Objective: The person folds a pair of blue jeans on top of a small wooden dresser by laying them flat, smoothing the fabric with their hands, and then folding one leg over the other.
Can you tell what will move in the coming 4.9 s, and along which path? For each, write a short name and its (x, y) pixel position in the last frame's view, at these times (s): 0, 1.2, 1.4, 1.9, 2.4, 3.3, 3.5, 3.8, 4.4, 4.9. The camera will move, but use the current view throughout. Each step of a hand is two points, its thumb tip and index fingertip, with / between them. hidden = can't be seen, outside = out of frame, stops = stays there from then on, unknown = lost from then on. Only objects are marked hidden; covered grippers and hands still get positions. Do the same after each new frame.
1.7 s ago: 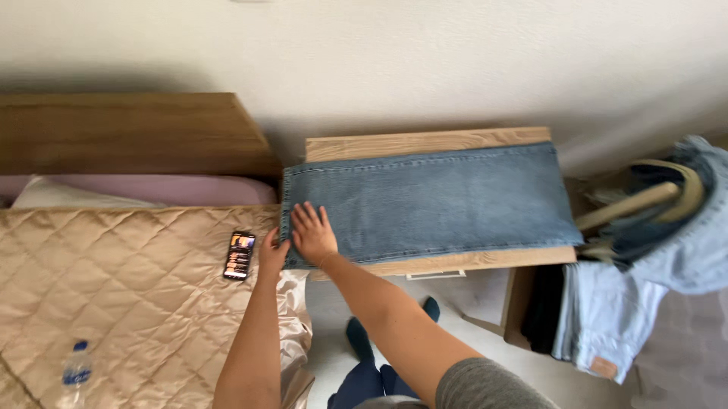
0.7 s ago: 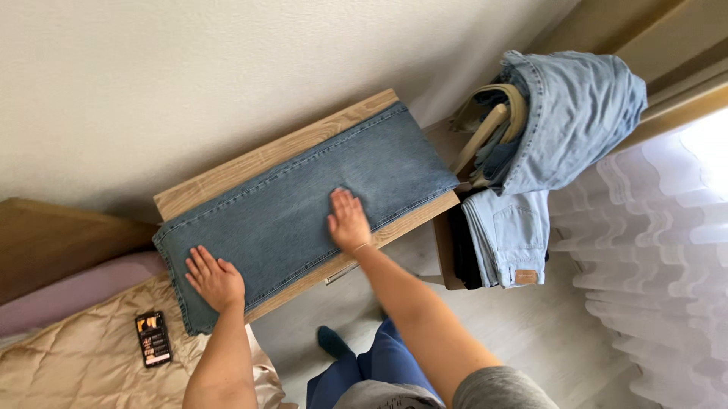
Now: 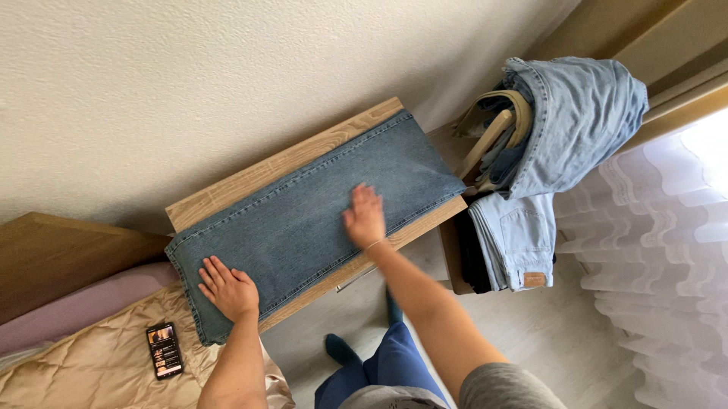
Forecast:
left hand: (233, 272)/(212, 257) (233, 272)/(210, 256) (232, 268)/(211, 255) (279, 226)/(264, 218) (403, 146)/(402, 132) (296, 202)/(281, 183) (258, 226)/(237, 209) (218, 263)/(191, 255) (234, 291)/(205, 293) (242, 293)/(212, 294)
right hand: (345, 211)/(354, 184) (355, 168)/(356, 145) (387, 151)/(390, 130) (403, 149)/(407, 126) (405, 152)/(406, 131) (404, 155)/(405, 134) (405, 155)/(406, 134) (409, 155)/(411, 134) (404, 156)/(408, 136) (310, 251)/(306, 222)

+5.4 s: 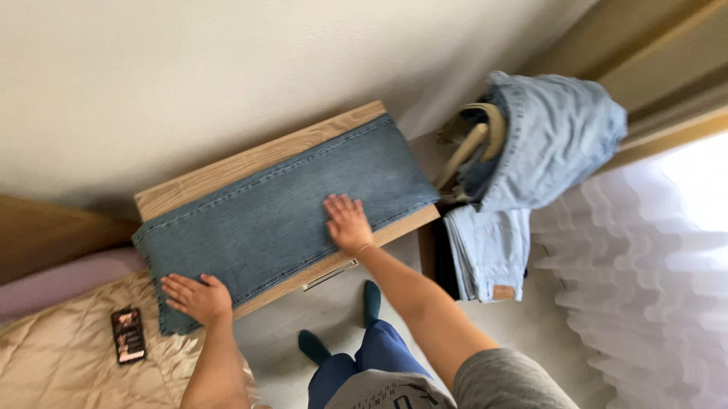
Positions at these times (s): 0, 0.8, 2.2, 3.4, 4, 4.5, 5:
medium-blue denim jeans: (287, 219) (287, 219) (297, 229) (311, 235) (264, 166) (285, 177) (299, 191)
left hand: (202, 278)/(170, 275) (245, 301)/(216, 278) (186, 302)/(184, 293) (178, 254)/(176, 244) (84, 215)/(75, 210) (147, 260)/(146, 238) (184, 304)/(200, 302)
right hand: (328, 223)/(323, 199) (408, 219)/(412, 187) (389, 227)/(379, 216) (408, 155)/(402, 146) (436, 87)/(436, 92) (435, 143)/(436, 140) (435, 169)/(457, 147)

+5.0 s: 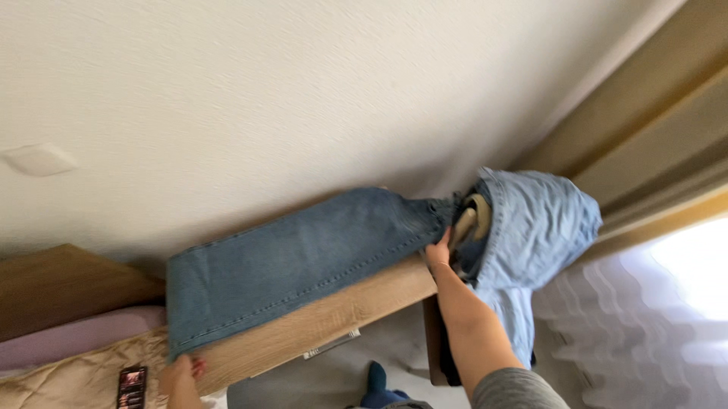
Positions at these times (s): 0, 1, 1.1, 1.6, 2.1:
medium-blue denim jeans: (307, 259) (281, 226) (281, 244) (277, 259) (278, 259)
left hand: (186, 363)/(201, 362) (123, 271)/(118, 257) (129, 298)/(125, 285) (147, 330)/(150, 330) (161, 345)/(167, 345)
right hand: (430, 244)/(450, 225) (433, 182)/(429, 178) (422, 207)/(416, 204) (410, 233)/(407, 232) (418, 221)/(417, 223)

